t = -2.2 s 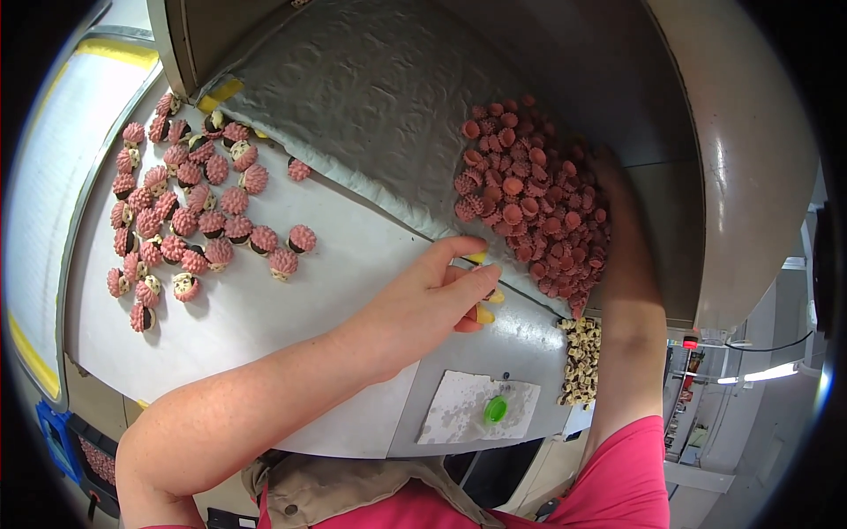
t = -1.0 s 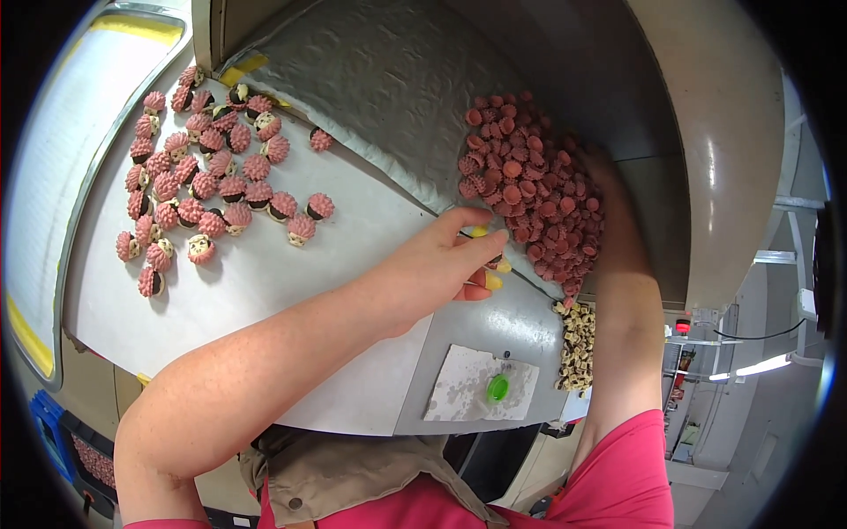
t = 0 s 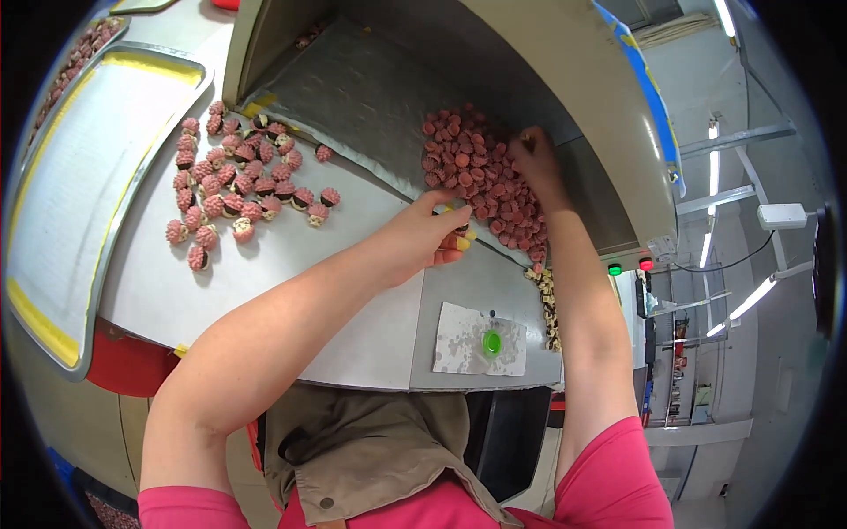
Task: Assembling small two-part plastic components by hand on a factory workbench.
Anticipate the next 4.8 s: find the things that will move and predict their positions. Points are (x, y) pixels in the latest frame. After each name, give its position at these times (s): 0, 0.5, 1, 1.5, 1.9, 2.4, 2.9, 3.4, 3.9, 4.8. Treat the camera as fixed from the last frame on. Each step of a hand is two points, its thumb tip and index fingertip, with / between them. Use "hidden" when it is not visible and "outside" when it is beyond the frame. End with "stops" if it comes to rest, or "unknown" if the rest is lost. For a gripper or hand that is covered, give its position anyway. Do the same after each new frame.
assembled pink-capped doll head: (461, 229) (490, 247) (507, 261) (494, 292) (379, 168) hidden hidden hidden hidden hidden
pink berry-shaped cap: (527, 143) (578, 197) (555, 295) (551, 294) (556, 296) (555, 331) (515, 311) (518, 316) (525, 323) (526, 330)
cream and brown doll head: hidden hidden hidden hidden hidden (601, 289) (563, 277) (563, 290) (556, 298) (546, 342)
left hand: (468, 211)/(456, 204) (497, 242)/(495, 238) (508, 273)/(509, 255) (484, 293)/(493, 276) (376, 189)/(386, 161) (554, 338)/(548, 318) (519, 313)/(513, 296) (518, 321)/(515, 300) (521, 324)/(522, 307) (523, 330)/(523, 315)
right hand: (508, 140)/(517, 138) (566, 202)/(575, 191) (543, 298)/(551, 284) (543, 296)/(549, 283) (552, 301)/(558, 287) (559, 350)/(575, 322) (554, 280)/(558, 273) (556, 297)/(558, 287) (547, 305)/(549, 294) (532, 350)/(531, 338)

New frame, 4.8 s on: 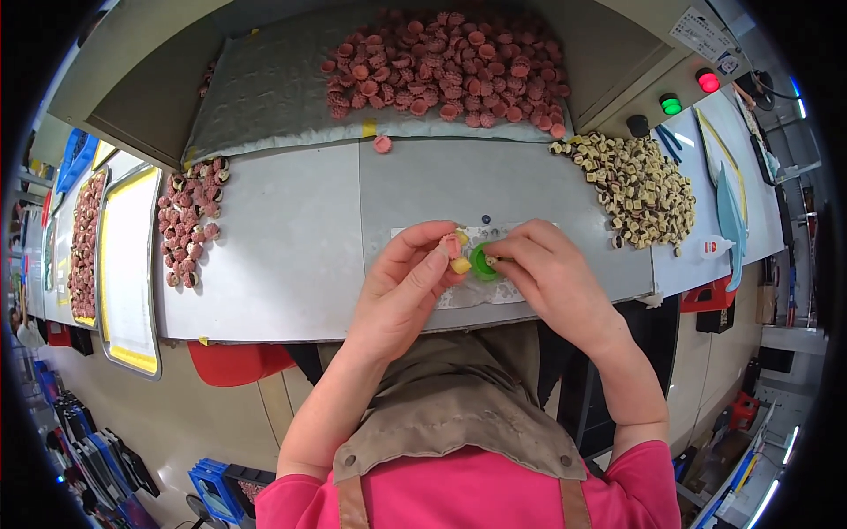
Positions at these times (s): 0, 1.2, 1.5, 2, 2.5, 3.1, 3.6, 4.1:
pink berry-shaped cap: (451, 246) (466, 255) (466, 260) (475, 284) (473, 282) (478, 291) (462, 267) (470, 281)
cream and brown doll head: (491, 259) (471, 250) (475, 261) (485, 278) (483, 284) (498, 293) (480, 269) (481, 275)
left hand: (432, 249)/(447, 224) (449, 260)/(465, 239) (453, 265)/(462, 236) (462, 273)/(467, 222) (468, 270)/(480, 233) (480, 278)/(489, 248) (464, 277)/(465, 246) (470, 291)/(469, 261)
right hand: (504, 270)/(496, 252) (480, 268)/(477, 243) (481, 275)/(484, 251) (475, 310)/(472, 273) (482, 304)/(484, 259) (508, 305)/(497, 281) (506, 285)/(510, 266) (503, 283)/(502, 269)

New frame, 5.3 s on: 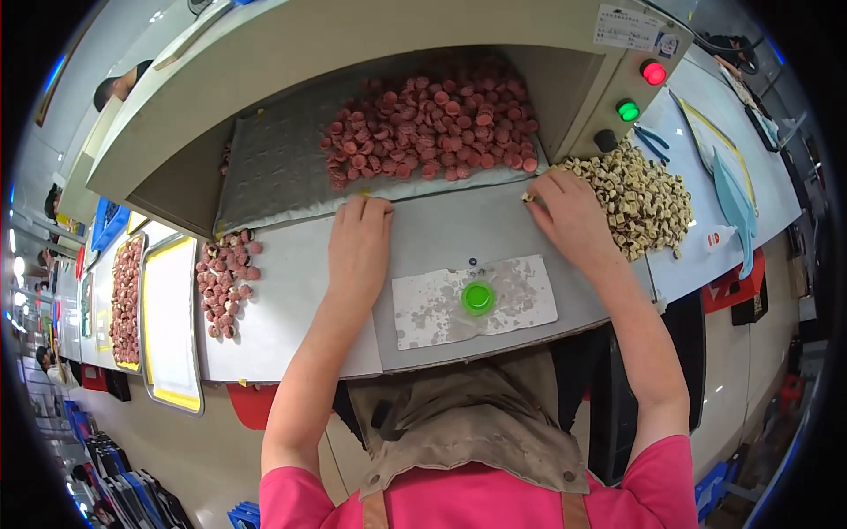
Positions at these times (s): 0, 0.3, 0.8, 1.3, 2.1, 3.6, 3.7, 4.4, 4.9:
pink berry-shaped cap: (371, 201) (422, 262) (438, 289) (429, 290) (428, 288) (458, 303) (456, 299) (468, 321) (468, 320)
cream and brown doll head: (527, 197) (519, 207) (496, 207) (485, 217) (486, 228) (469, 306) (471, 302) (478, 326) (469, 324)
left hand: (391, 223)/(386, 202) (420, 260)/(424, 246) (426, 297)/(435, 273) (410, 294)/(426, 271) (400, 291)/(420, 268) (439, 302)/(455, 286) (442, 305)/(455, 286) (448, 316)/(452, 271) (449, 314)/(457, 273)
right hand: (540, 202)/(541, 187) (525, 214)/(527, 199) (488, 218)/(499, 202) (484, 231)/(477, 213) (492, 233)/(488, 221) (467, 310)/(462, 296) (465, 311)/(461, 295) (463, 337)/(462, 307) (459, 338)/(455, 306)

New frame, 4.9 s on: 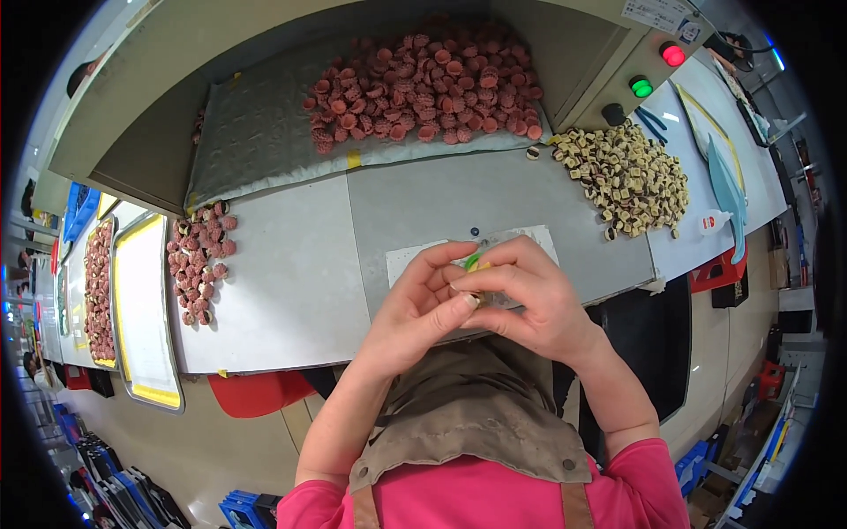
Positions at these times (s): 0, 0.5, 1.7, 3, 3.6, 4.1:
pink berry-shaped cap: (475, 296) (468, 295) (229, 266) stops
cream and brown doll head: (472, 300) (460, 295) (237, 263) stops
cream and brown doll head: hidden hidden (582, 200) (569, 216) (561, 206) (550, 209)
left hand: (462, 292)/(466, 244) (451, 284)/(462, 247) (447, 173)/(453, 146) (427, 280)/(442, 259) (421, 282)/(440, 259) (413, 275)/(433, 252)
right hand: (471, 318)/(467, 282) (482, 308)/(467, 284) (586, 212)/(589, 202) (576, 228)/(576, 208) (567, 212)/(566, 197) (566, 213)/(564, 198)

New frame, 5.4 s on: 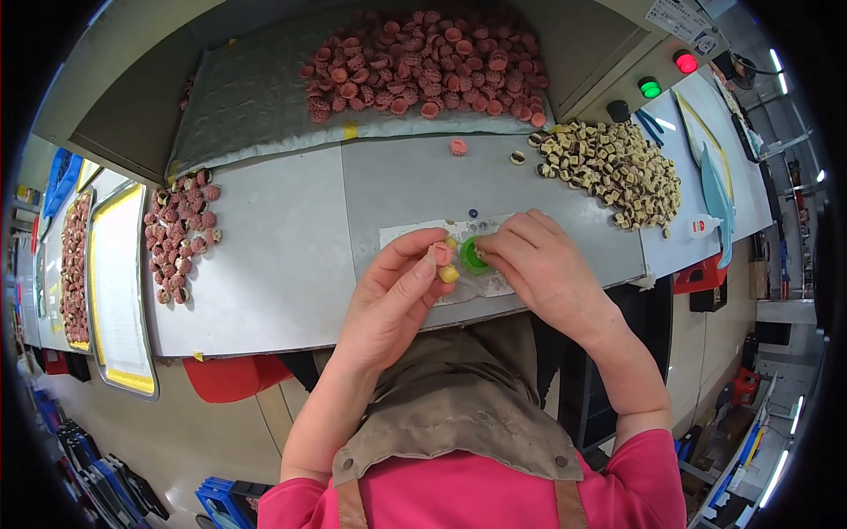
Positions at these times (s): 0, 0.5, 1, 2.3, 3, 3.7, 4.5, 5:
pink berry-shaped cap: hidden (450, 262) (453, 262) (459, 279) (465, 292) (207, 191) (218, 233) (218, 233)
cream and brown doll head: (482, 254) (470, 263) (459, 269) (449, 275) (455, 292) (335, 265) (208, 235) (208, 235)
pink berry-shaped cap: (458, 147) (458, 147) (458, 147) (458, 147) (458, 147) (458, 147) (386, 208) (445, 258)
right hand: (497, 262)/(489, 246) (491, 274)/(486, 252) (472, 277)/(470, 257) (469, 307)/(465, 262) (482, 295)/(469, 274) (587, 190)/(584, 171) (570, 208)/(571, 193) (564, 208)/(565, 188)

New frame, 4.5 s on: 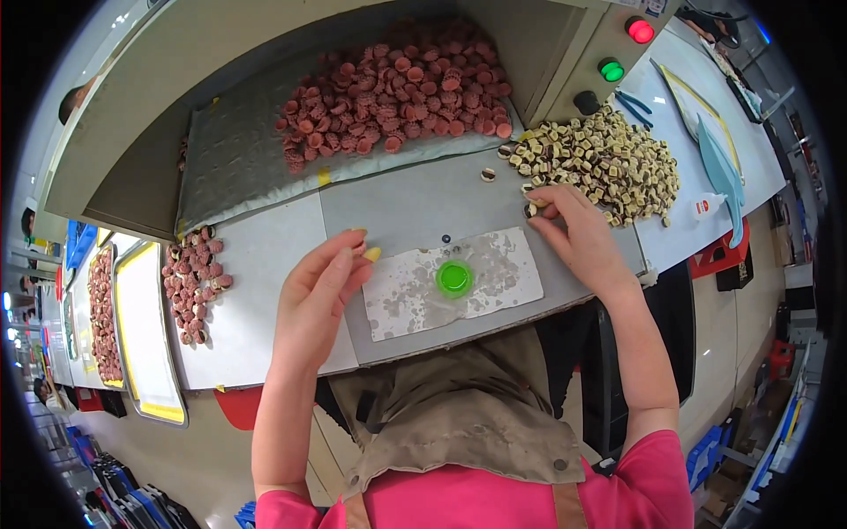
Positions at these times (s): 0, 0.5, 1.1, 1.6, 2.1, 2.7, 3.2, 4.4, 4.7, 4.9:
pink berry-shaped cap: (359, 249) (417, 288) (410, 287) (410, 282) (416, 287) (433, 293) (442, 309) (439, 310) (432, 319) (275, 274)
cream and brown doll head: (532, 209) (524, 214) (518, 222) (444, 288) (440, 280) (424, 301) (435, 316) (427, 313) (426, 319) hidden
left hand: (350, 255)/(357, 235) (390, 304)/(404, 266) (382, 302)/(395, 270) (382, 301)/(394, 268) (387, 302)/(398, 275) (406, 310)/(417, 287) (416, 316)/(423, 279) (415, 301)/(429, 269) (408, 317)/(414, 289) (294, 294)/(291, 277)
right hand: (537, 221)/(536, 204) (532, 222)/(530, 200) (533, 227)/(527, 215) (465, 288)/(454, 273) (461, 287)/(447, 274) (432, 314)/(426, 294) (433, 334)/(432, 302) (444, 328)/(433, 301) (458, 319)/(442, 298) (534, 232)/(525, 209)

